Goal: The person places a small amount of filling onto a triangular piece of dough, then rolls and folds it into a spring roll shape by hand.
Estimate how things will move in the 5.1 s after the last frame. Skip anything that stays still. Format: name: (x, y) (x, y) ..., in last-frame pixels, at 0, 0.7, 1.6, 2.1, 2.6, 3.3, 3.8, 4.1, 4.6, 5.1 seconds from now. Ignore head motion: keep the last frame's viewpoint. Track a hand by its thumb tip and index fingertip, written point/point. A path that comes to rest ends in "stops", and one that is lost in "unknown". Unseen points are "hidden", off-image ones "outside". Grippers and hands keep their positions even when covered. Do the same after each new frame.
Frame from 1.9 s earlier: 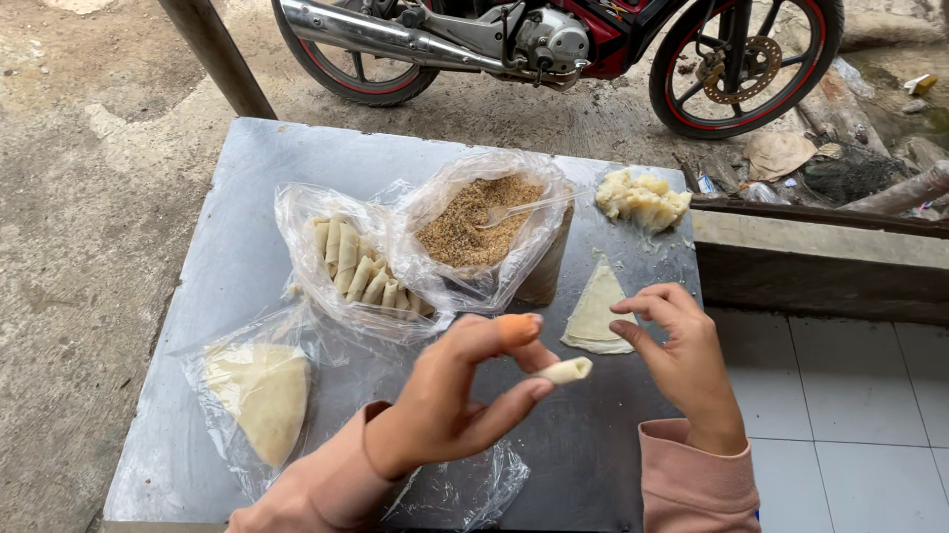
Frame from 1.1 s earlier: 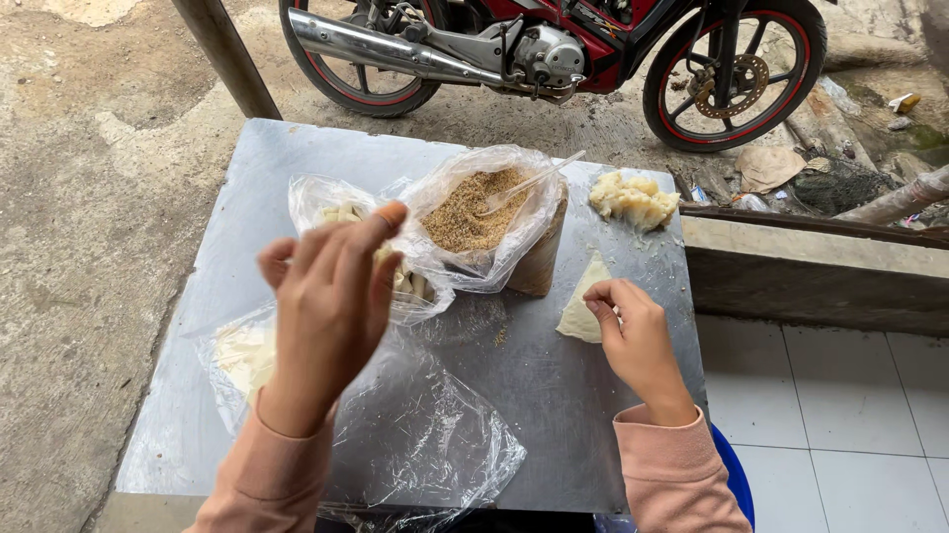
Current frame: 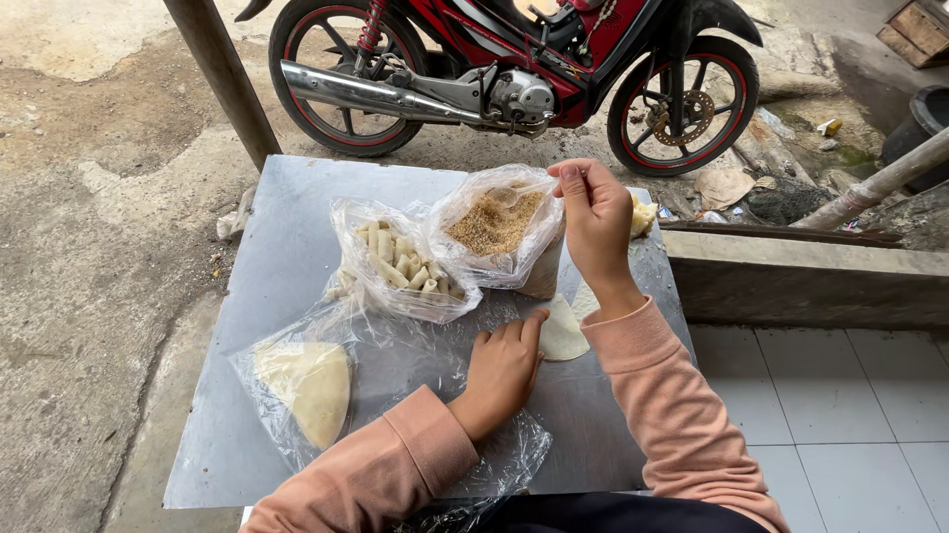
clear plastic spoon: (531, 194) (531, 193) (587, 320) (582, 323) (578, 325) (601, 300) (527, 202) (518, 201) stops
left hand: (537, 354)/(543, 311) (523, 354)/(545, 303) (529, 347)/(531, 299) (513, 356)/(530, 302) (533, 345)/(532, 299) (519, 345)/(531, 297) (526, 348)/(529, 297) (538, 346)/(534, 300) (544, 338)/(546, 299) (548, 334)/(551, 292)
right hand: (568, 168)/(552, 174) (590, 160)/(574, 176) (637, 296)/(623, 305) (627, 298)/(611, 305) (622, 301)/(607, 308) (663, 286)/(645, 291) (606, 198)/(593, 176) (598, 316)/(599, 307) (585, 336)/(589, 329) (580, 332)/(585, 328)

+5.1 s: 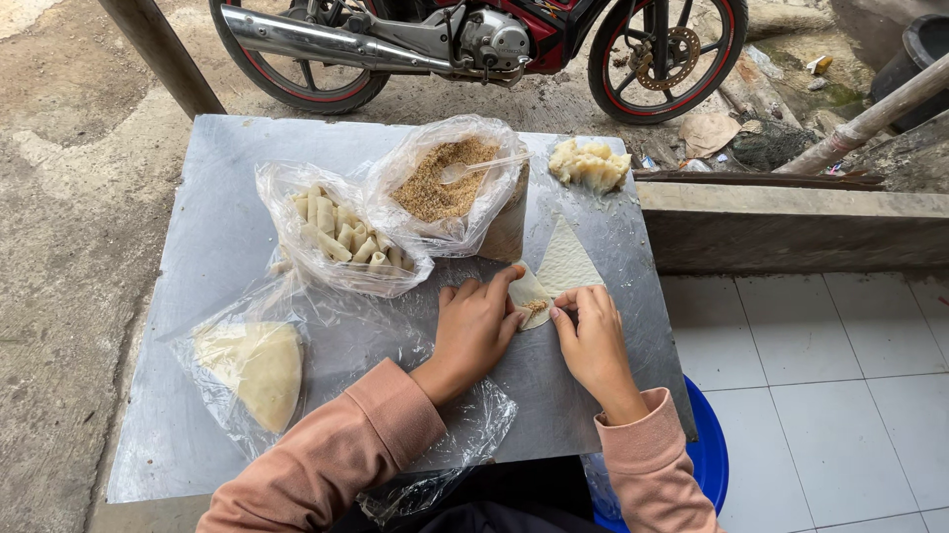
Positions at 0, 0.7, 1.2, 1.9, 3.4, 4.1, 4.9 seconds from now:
left hand: (519, 315)/(520, 269) (521, 314)/(529, 275) (524, 321)/(537, 292) (532, 316)/(529, 288) (520, 302)/(520, 281) (516, 309)/(512, 283) (516, 299)/(515, 271)
right hand: (555, 309)/(561, 305) (543, 314)/(539, 305) (540, 327)/(536, 308) (547, 310)/(547, 301) (533, 299)/(540, 296) (530, 311)/(536, 304) (536, 304)/(533, 298)

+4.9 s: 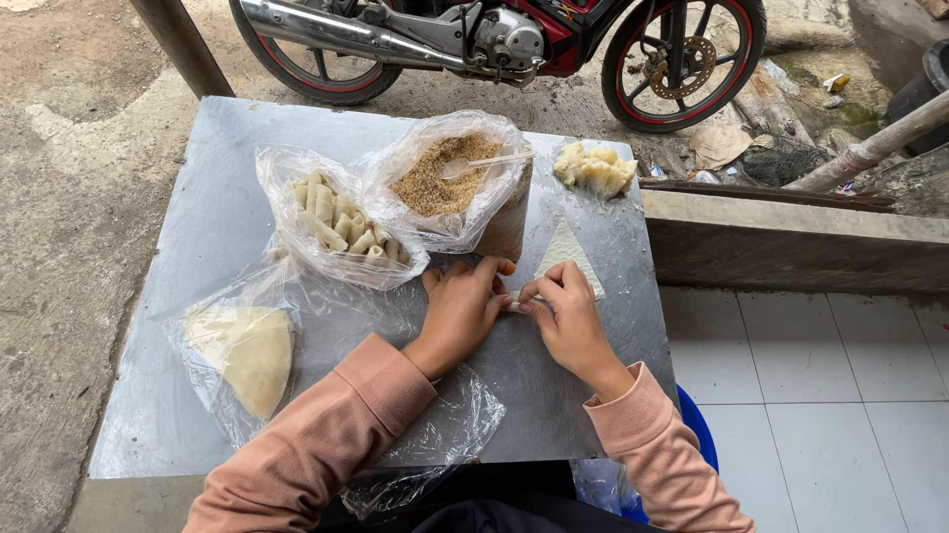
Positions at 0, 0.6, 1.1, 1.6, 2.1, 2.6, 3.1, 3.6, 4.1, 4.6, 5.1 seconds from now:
triangular dough wrapper: (513, 301) (521, 288) (535, 316) hidden hidden hidden hidden hidden hidden hidden hidden
triangular dough wrapper: (565, 252) (565, 252) (565, 253) (591, 256) (593, 261) (510, 333) (515, 324) stops
clear plastic spoon: (477, 164) (477, 164) (477, 164) (477, 164) (477, 164) (477, 164) (469, 166) (473, 162) (549, 211) (535, 323) (564, 321)
left hand: (507, 298)/(508, 269) (512, 307)/(521, 267) (526, 328)/(527, 277) (339, 236)/(311, 190) (341, 241)/(318, 194) (357, 265)/(328, 202) (492, 355)/(487, 305) (483, 345)/(487, 298) (482, 345)/(474, 288) stops
right hand: (527, 303)/(525, 297) (553, 307)/(525, 277) (553, 286)/(550, 284) (616, 247)/(616, 246) (614, 250)/(615, 247) (499, 349)/(500, 312) (504, 138)/(496, 133) (523, 139)/(500, 147) (632, 206)/(605, 208) (588, 317)/(568, 319) (610, 326)/(597, 327)

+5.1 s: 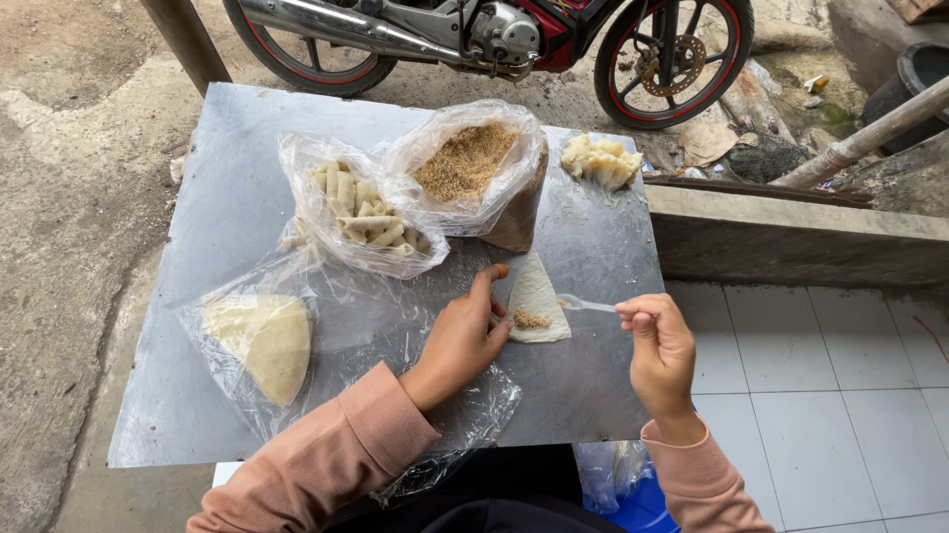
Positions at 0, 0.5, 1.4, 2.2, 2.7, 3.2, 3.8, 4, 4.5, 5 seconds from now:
clear plastic spoon: (587, 305) (499, 161) (570, 297) (565, 200) (489, 155) stops
left hand: (507, 324)/(503, 270) (516, 333)/(517, 276) (516, 326)/(511, 273) (520, 329)/(524, 281) (524, 328)/(532, 286) (527, 332)/(533, 287) (530, 336)/(535, 298) (529, 352)/(538, 299) (523, 331)/(542, 299) (523, 310)/(526, 270)
right hand: (637, 309)/(622, 310) (537, 134)/(521, 143) (632, 282)/(611, 287) (642, 220)/(622, 211) (576, 288)/(580, 273) (559, 335)/(568, 333) (559, 330)/(567, 328) (544, 331)/(557, 316) (538, 340)/(538, 322) (533, 313)/(546, 308)

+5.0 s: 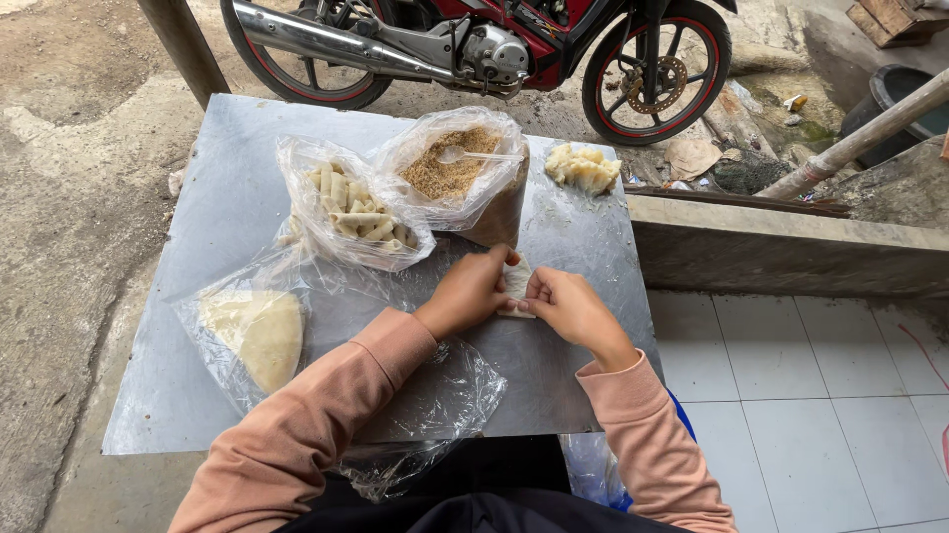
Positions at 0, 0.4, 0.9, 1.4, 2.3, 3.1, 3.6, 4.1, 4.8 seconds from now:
triangular dough wrapper: (516, 289) (520, 282) (524, 284) (523, 280) (520, 281) (521, 282) (519, 281) (524, 272) (546, 274)
left hand: (514, 303)/(515, 264) (513, 311)/(521, 288) (514, 311)/(521, 283) (512, 288)/(519, 267) (516, 286)/(517, 265) (511, 278)/(515, 253) (518, 286)/(518, 262) (510, 274)/(534, 247) (531, 280)/(542, 243)
right hand: (523, 306)/(535, 301) (529, 308)/(534, 304) (535, 309)/(538, 301) (530, 291)/(534, 282) (531, 285)/(534, 278) (528, 279)/(532, 274) (530, 287)/(533, 280) (556, 280)/(529, 268) (589, 265)/(569, 238)

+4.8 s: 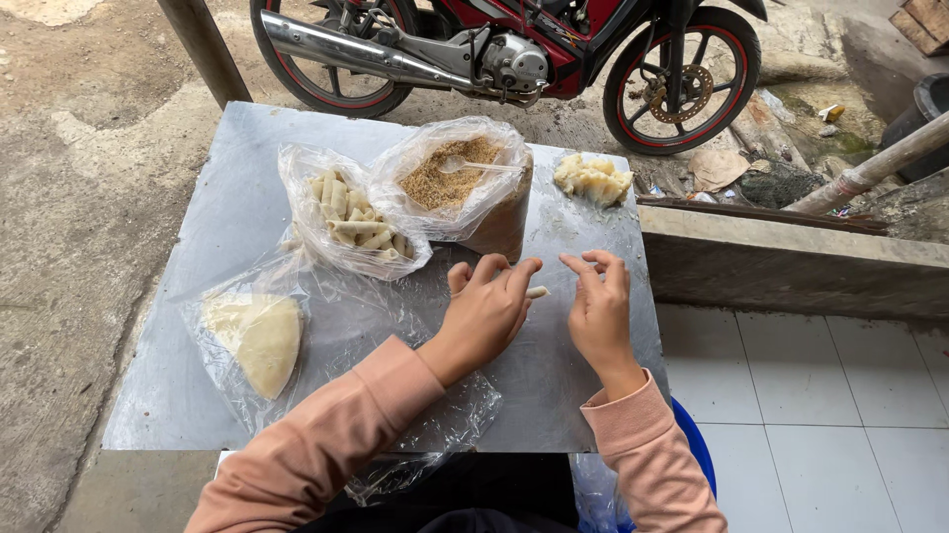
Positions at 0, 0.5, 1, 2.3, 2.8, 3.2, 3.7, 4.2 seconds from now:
triangular dough wrapper: (535, 293) (284, 198) hidden hidden hidden hidden hidden hidden
plastic bag of round dough wrappers: hidden hidden (613, 377) (671, 446) (637, 450) (681, 513) (625, 451) (721, 476)
left hand: (521, 299)/(531, 262) (255, 208)/(258, 163) unknown
right hand: (583, 286)/(563, 257) (812, 362)/(829, 351) (588, 468)/(591, 466) (691, 466)/(689, 466) (598, 466)/(606, 468) outside (599, 473)/(626, 476) (743, 518)/(753, 515)

